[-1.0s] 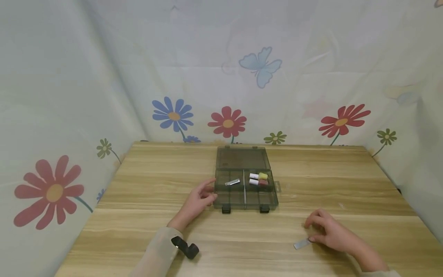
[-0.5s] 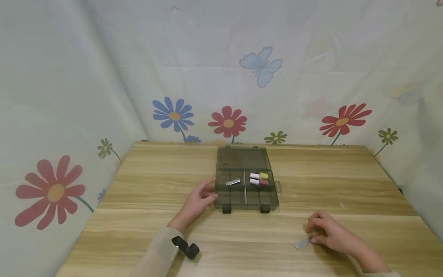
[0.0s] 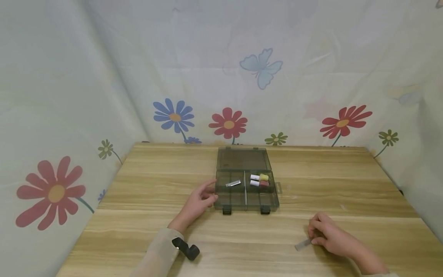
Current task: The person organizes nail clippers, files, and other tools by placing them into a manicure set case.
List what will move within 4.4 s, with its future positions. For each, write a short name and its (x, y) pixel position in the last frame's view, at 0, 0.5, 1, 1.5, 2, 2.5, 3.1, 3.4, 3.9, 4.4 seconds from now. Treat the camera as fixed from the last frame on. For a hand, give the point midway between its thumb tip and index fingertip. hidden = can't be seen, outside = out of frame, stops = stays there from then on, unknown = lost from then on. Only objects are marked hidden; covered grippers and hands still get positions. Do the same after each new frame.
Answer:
flat silver nail file: (305, 244) (304, 242) (301, 237) (297, 226) (288, 216) (276, 205) (260, 197) (254, 196) (244, 193) (234, 191)
right hand: (304, 237) (305, 238) (303, 233) (297, 223) (289, 213) (278, 205) (263, 197) (257, 196) (247, 193) (237, 192)

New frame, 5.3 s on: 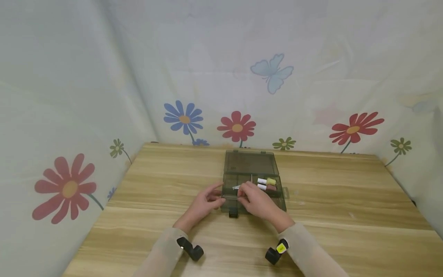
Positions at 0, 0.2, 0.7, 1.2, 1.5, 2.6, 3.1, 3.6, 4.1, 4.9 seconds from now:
right hand: (234, 197) (235, 197) (242, 195) (253, 192) (262, 189) (291, 183) (297, 193) (296, 199) stops

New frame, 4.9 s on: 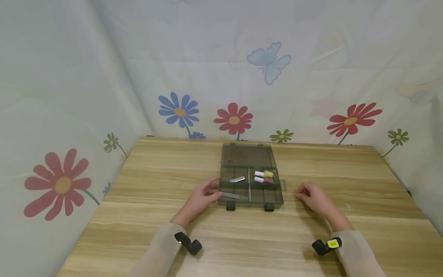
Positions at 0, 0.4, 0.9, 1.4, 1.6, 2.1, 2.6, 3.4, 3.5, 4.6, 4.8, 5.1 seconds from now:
small clear false nail tip: (296, 192) (293, 192) (288, 189) (280, 187) (277, 187) (270, 188) (262, 189) hidden hidden hidden hidden hidden
right hand: (291, 193) (289, 190) (284, 187) (277, 187) (274, 187) (267, 187) (258, 189) (261, 186) (263, 185) (288, 180) stops

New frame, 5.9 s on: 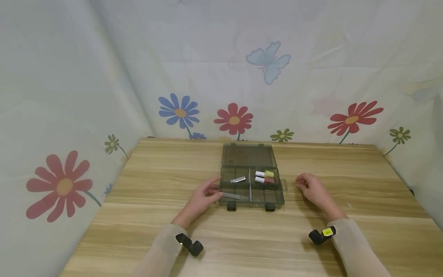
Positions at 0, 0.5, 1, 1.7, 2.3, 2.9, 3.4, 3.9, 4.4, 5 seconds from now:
small clear false nail tip: (296, 183) (295, 183) (296, 184) (298, 183) (297, 179) (286, 180) (276, 181) (267, 184) hidden hidden
right hand: (291, 182) (289, 181) (290, 184) (292, 182) (291, 178) (281, 178) (271, 181) (263, 184) (265, 184) (268, 183)

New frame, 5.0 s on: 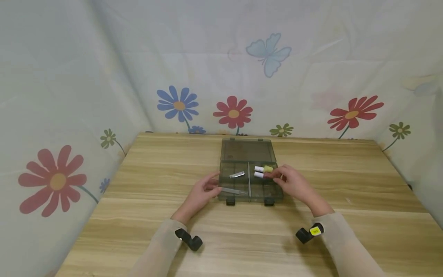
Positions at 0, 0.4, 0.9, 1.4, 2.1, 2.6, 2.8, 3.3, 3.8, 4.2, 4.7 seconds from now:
right hand: (267, 177) (271, 176) (277, 176) (285, 176) (293, 177) (301, 178) (305, 179) (315, 182) (327, 182) (337, 184) (341, 194)

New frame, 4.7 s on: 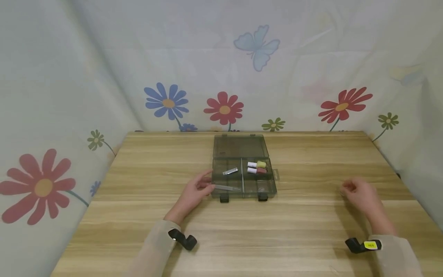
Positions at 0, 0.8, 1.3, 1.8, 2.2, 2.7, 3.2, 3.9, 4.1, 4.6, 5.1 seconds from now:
small clear false nail tip: (340, 194) (340, 194) (341, 194) (337, 189) (331, 185) (323, 182) (318, 179) (310, 175) (305, 174) (295, 172) (283, 173)
right hand: (334, 187) (334, 192) (334, 191) (331, 186) (325, 184) (317, 180) (312, 178) (303, 173) (299, 172) (289, 170) (277, 171)

